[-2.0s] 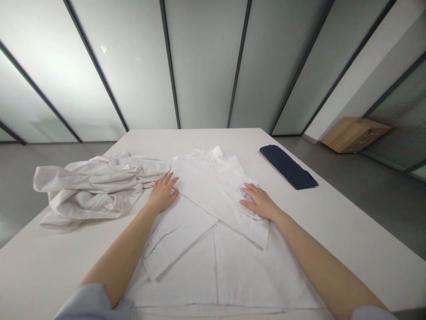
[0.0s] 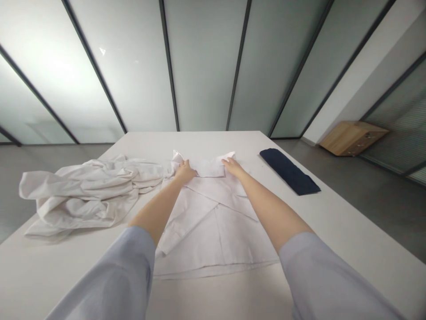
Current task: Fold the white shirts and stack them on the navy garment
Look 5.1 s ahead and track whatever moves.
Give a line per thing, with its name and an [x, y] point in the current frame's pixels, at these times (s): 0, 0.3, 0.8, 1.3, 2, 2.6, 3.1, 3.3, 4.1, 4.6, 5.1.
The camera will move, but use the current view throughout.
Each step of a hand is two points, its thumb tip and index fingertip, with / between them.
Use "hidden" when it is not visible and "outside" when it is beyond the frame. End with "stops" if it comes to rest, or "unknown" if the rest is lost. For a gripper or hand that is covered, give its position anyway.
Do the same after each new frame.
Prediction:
white shirt: [214, 212] [214, 212] [212, 210] [214, 218] [216, 234] [215, 229] [215, 228] [215, 213] [213, 202] [214, 196] [212, 190]
left hand: [193, 170]/[190, 161] [200, 183]/[196, 170] [194, 194]/[188, 183] [195, 203]/[189, 190] [184, 163]/[185, 163] [198, 173]/[196, 164] [199, 204]/[191, 193] [197, 196]/[191, 184] [190, 209]/[188, 198] [196, 212]/[190, 204] [201, 239]/[200, 207]
right hand: [223, 160]/[224, 159] [221, 174]/[223, 165] [228, 196]/[229, 186] [230, 203]/[231, 194] [233, 162]/[232, 161] [223, 164]/[223, 160] [230, 211]/[233, 196] [227, 202]/[231, 188] [234, 212]/[233, 202] [233, 211]/[233, 201] [233, 214]/[233, 208]

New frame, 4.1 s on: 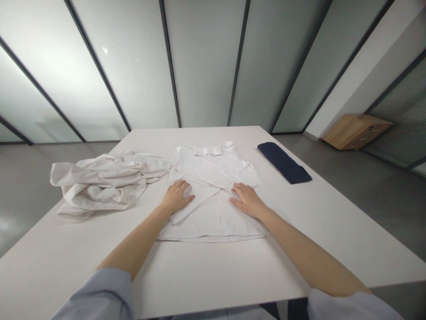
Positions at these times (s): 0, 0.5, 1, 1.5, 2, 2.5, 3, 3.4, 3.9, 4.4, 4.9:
white shirt: [213, 191] [214, 186] [212, 181] [212, 175] [212, 173] [212, 173] [212, 173] [211, 175] [213, 176] [213, 175] [214, 193]
left hand: [192, 196]/[190, 187] [197, 198]/[192, 192] [202, 219]/[201, 194] [194, 200]/[198, 193] [183, 199]/[192, 191] [182, 200]/[190, 190] [180, 199]/[188, 189] [181, 198]/[189, 189] [183, 197]/[189, 188] [178, 196]/[185, 191] [173, 210]/[185, 200]
right hand: [232, 198]/[231, 190] [231, 198]/[231, 190] [231, 200]/[231, 195] [228, 206]/[228, 192] [238, 197]/[232, 192] [238, 199]/[234, 192] [246, 197]/[238, 185] [246, 199]/[238, 188] [243, 197]/[236, 190] [252, 195]/[243, 185] [285, 201]/[277, 199]

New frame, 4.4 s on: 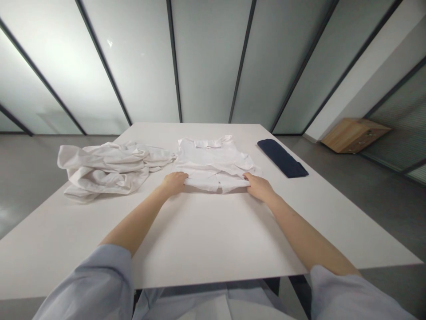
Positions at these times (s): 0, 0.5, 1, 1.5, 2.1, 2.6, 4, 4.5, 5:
white shirt: [213, 166] [214, 179] [214, 180] [212, 181] [212, 181] [208, 199] [207, 191] [210, 192] [212, 192]
left hand: [179, 184]/[186, 181] [175, 192]/[186, 185] [178, 154]/[179, 152] [198, 174]/[192, 168] [198, 176]/[194, 167] [200, 175]/[194, 170] [196, 172]/[182, 170] [197, 169]/[192, 167] [193, 170]/[192, 162]
right hand: [250, 186]/[242, 177] [281, 189]/[274, 188] [247, 147]/[248, 149] [229, 170]/[231, 166] [227, 176]/[231, 169] [229, 181]/[227, 173] [234, 173]/[237, 175] [231, 175]/[232, 174] [235, 178]/[231, 168]

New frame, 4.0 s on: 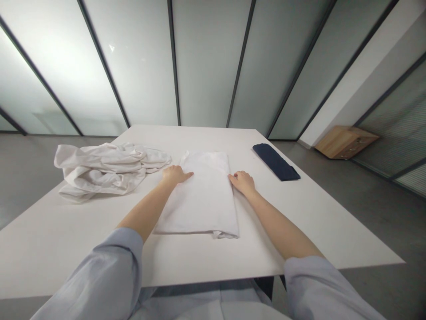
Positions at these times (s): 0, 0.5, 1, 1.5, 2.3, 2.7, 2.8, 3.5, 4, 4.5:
white shirt: [204, 193] [207, 193] [208, 194] [209, 190] [211, 151] [208, 171] [208, 173] [209, 173] [209, 176] [205, 180]
left hand: [193, 174]/[179, 172] [194, 171]/[189, 169] [190, 172]/[189, 164] [189, 173]/[191, 171] [186, 148]/[189, 141] [185, 187]/[192, 178] [185, 187]/[193, 177] [188, 176]/[190, 174] [187, 171]/[186, 173] [179, 173]/[178, 165]
right hand: [230, 175]/[233, 177] [227, 177]/[228, 176] [231, 180]/[227, 171] [234, 177]/[230, 172] [239, 148]/[235, 141] [233, 188]/[226, 182] [233, 188]/[226, 181] [231, 188]/[228, 183] [234, 177]/[234, 179] [232, 181]/[228, 171]

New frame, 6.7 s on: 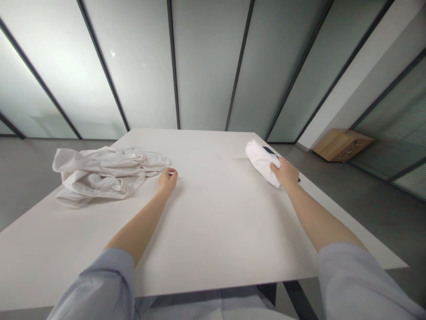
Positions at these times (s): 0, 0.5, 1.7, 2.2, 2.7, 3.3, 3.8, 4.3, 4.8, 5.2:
white shirt: [264, 164] [277, 158] stops
white shirt: [118, 163] [118, 163] [118, 163] [118, 163] [118, 163] [118, 163] [118, 163] [118, 163] [124, 161] [143, 136]
left hand: [175, 173]/[176, 173] [175, 173]/[176, 172] [177, 175]/[178, 174] [180, 178]/[181, 176] [181, 179]/[181, 177] [182, 181]/[183, 179] [181, 181]/[182, 179] [179, 180]/[180, 175] [146, 163]/[145, 152] [146, 132]/[148, 126]
right hand: [272, 164]/[278, 162] [287, 162]/[299, 161] [270, 169]/[272, 162] [243, 178]/[240, 175] [239, 183]/[236, 181] stops

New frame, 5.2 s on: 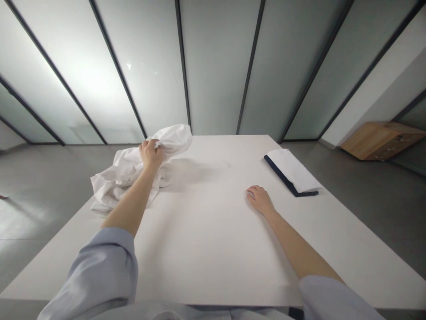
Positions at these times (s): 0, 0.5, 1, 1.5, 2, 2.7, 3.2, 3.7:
white shirt: [156, 151] [211, 177] [218, 185] [221, 194] [225, 193] [216, 197] stops
left hand: [159, 149]/[161, 143] [207, 206]/[213, 194] [205, 210]/[214, 208] [194, 186]/[194, 184] [198, 191]/[196, 179] [199, 196]/[196, 185] [197, 188]/[197, 184] [193, 193]/[200, 181]
right hand: [248, 194]/[246, 192] [258, 187]/[259, 181] [238, 188]/[238, 181] [225, 215]/[227, 210] [231, 196]/[235, 186] [232, 198]/[231, 191] [236, 198]/[235, 191] [236, 198]/[235, 190]

